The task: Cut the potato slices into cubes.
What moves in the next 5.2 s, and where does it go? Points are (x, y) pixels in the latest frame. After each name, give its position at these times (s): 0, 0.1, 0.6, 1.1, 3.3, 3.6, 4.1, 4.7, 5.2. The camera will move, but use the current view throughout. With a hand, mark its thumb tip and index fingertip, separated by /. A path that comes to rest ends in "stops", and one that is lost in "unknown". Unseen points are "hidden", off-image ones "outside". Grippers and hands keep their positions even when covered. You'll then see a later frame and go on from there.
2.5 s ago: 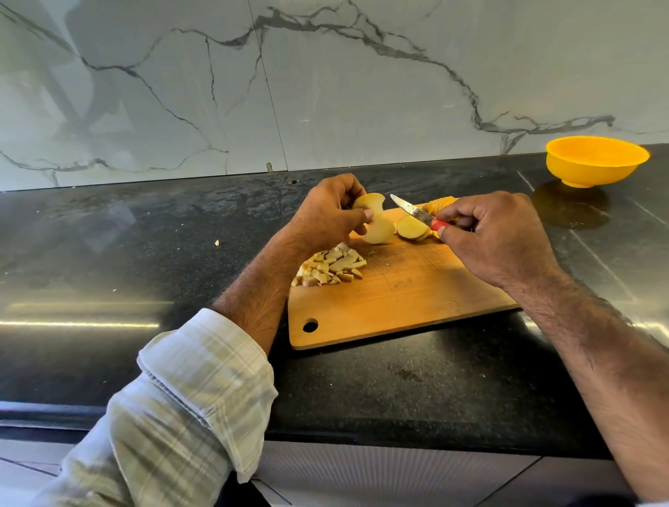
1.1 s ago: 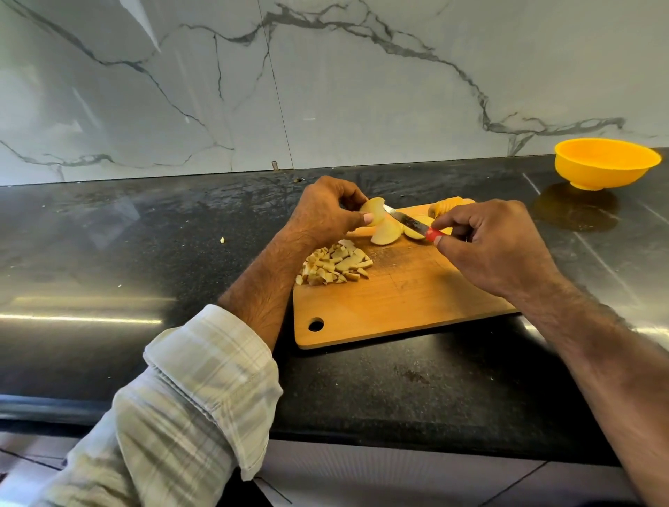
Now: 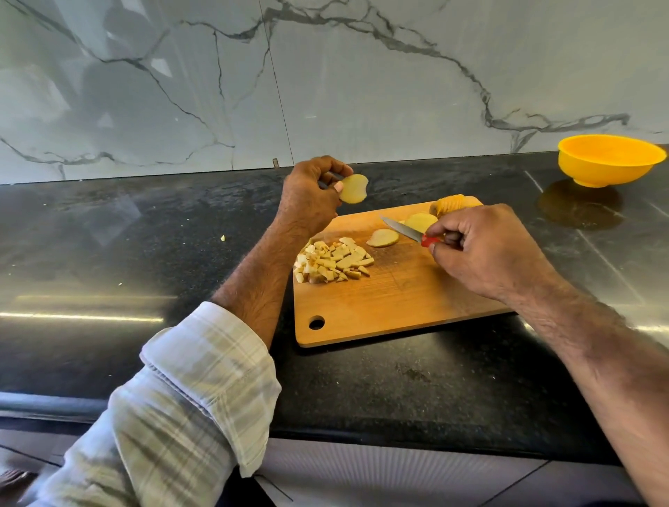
small knife with red handle: (421, 238) (417, 240) (418, 248) (423, 241) (397, 266) (400, 272) (389, 258) (390, 271) (388, 260)
notched potato slice: (353, 188) (351, 189) (351, 190) (381, 236) (380, 249) stops
oval potato slice: (383, 237) (383, 237) (395, 229) stops
left hand: (336, 183)/(346, 171) (333, 182)/(344, 171) (333, 187)/(345, 174) (370, 222)/(385, 217) (375, 246)/(385, 240) (376, 246)/(382, 239) (375, 246)/(381, 241) (370, 245)/(375, 238) (367, 243)/(371, 238)
right hand: (429, 245)/(421, 238) (429, 246)/(421, 240) (425, 256)/(421, 247) (431, 251)/(426, 241) (394, 277)/(406, 277) (398, 278)/(407, 284) (385, 282)/(399, 276) (391, 283)/(401, 287) (388, 269)/(395, 272)

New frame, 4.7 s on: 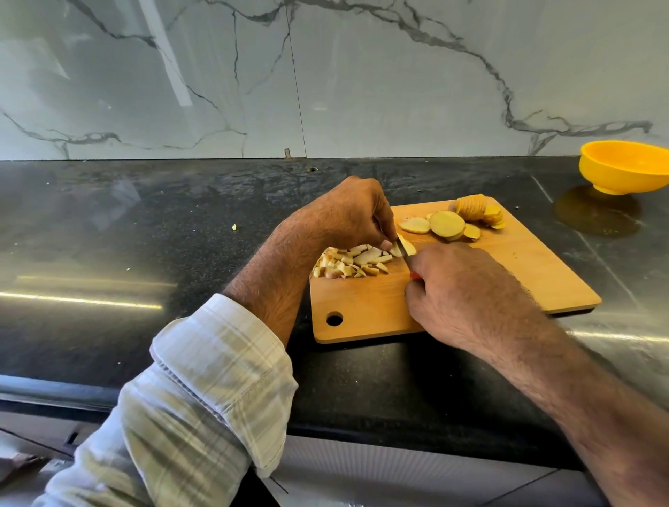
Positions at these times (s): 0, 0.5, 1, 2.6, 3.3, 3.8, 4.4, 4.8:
small knife with red handle: (411, 270) (410, 258) (404, 265) (398, 261) (451, 257) (454, 267) (453, 262) (454, 258)
left hand: (388, 242)/(392, 235) (385, 239)/(389, 234) (384, 240)/(387, 234) (381, 236)/(382, 234) (399, 246)/(396, 234) (403, 252)/(405, 227) (421, 252)/(397, 237) (402, 232)/(401, 231)
right hand: (410, 282)/(422, 286) (408, 268)/(417, 270) (397, 276)/(403, 268) (398, 270)/(395, 258) (454, 263)/(448, 259) (459, 275)/(449, 266) (455, 270)/(445, 258) (451, 264)/(436, 239)

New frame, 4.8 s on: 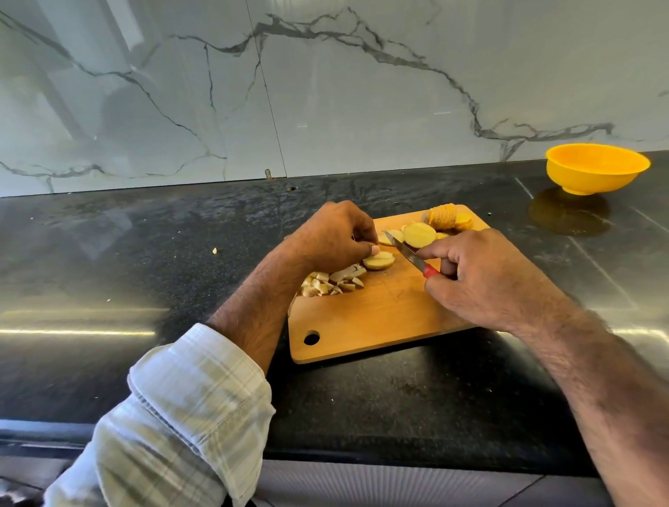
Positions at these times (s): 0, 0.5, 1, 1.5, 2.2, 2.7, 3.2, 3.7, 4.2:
small knife with red handle: (425, 269) (424, 272) (424, 272) (423, 272) (421, 271) (420, 270) (417, 270) (416, 261) (401, 280)
left hand: (376, 245)/(376, 244) (379, 251)/(375, 248) (375, 254)/(382, 225) (375, 247)/(379, 241) (381, 261)/(376, 249) stops
right hand: (422, 275)/(408, 251) (419, 276)/(406, 258) (418, 275)/(407, 256) (418, 277)/(407, 255) (416, 281)/(406, 252) (417, 281)/(406, 251) (414, 279)/(402, 253) (416, 271)/(405, 250) (397, 293)/(407, 292)

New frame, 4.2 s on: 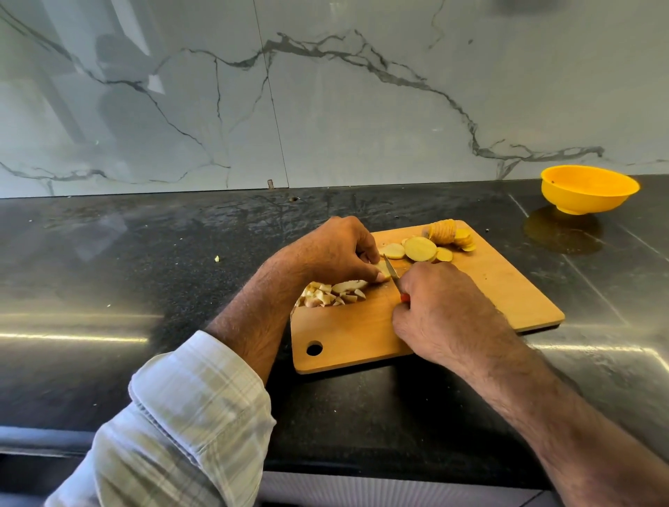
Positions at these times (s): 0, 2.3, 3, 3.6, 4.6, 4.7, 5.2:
small knife with red handle: (402, 293) (380, 278) (382, 290) (391, 293) (400, 286) (391, 286) (400, 275)
notched potato slice: (383, 270) (383, 270) (383, 270) (383, 270) (364, 264) (355, 267) hidden
left hand: (382, 270)/(378, 260) (370, 268)/(366, 262) (364, 267)/(362, 264) (365, 267)/(362, 262) (340, 242)/(355, 234) (334, 240)/(353, 231) (338, 237)/(350, 226)
right hand: (399, 305)/(409, 305) (382, 304)/(388, 300) (383, 312)/(395, 310) (391, 302)/(393, 305) (398, 295)/(388, 270) (394, 293)/(382, 270) (406, 285)/(392, 269)

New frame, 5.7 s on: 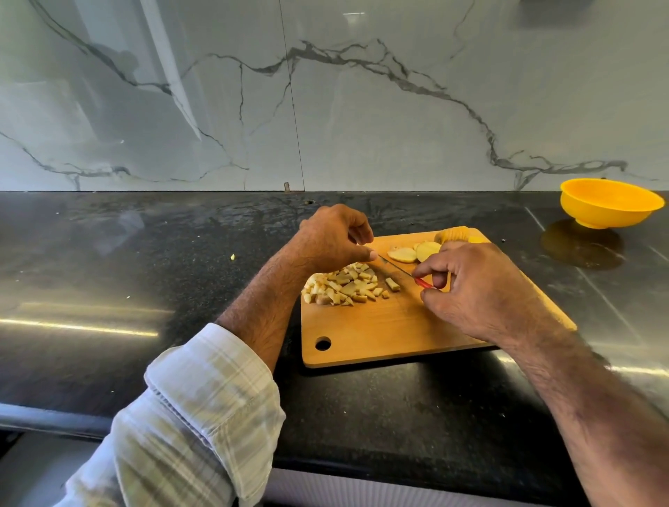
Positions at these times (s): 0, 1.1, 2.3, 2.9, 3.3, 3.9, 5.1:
small knife with red handle: (416, 279) (419, 282) (409, 273) (413, 273) (410, 273) (444, 252) (432, 272)
left hand: (380, 254)/(372, 245) (368, 240)/(369, 235) (381, 262)/(390, 250) (353, 246)/(373, 250) (352, 222)/(364, 225) (395, 254)/(403, 247) (391, 265)/(400, 245)
right hand: (420, 291)/(409, 273) (418, 293)/(409, 273) (413, 277)/(405, 266) (412, 274)/(406, 261) (412, 274)/(407, 263) (445, 253)/(447, 247) (427, 274)/(432, 262)

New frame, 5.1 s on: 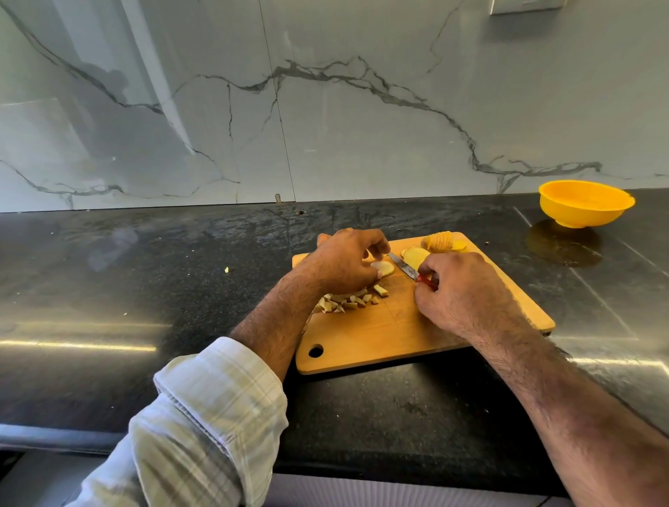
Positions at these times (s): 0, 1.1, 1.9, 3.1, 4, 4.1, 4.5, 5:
small knife with red handle: (418, 277) (411, 281) (406, 292) (400, 292) (398, 293) (395, 294) (396, 283) (393, 292)
left hand: (380, 271)/(388, 252) (391, 263)/(366, 266) (380, 273)/(385, 267) (380, 274)/(386, 269) (374, 274)/(381, 271) (374, 275)/(381, 271) (370, 273)/(375, 270) (370, 272)/(374, 269)
right hand: (413, 279)/(417, 267) (409, 290)/(407, 271) (399, 305)/(400, 292) (391, 299)/(393, 291) (389, 295)/(390, 291) (388, 299)/(387, 292) (395, 288)/(394, 287) (388, 293)/(382, 283)

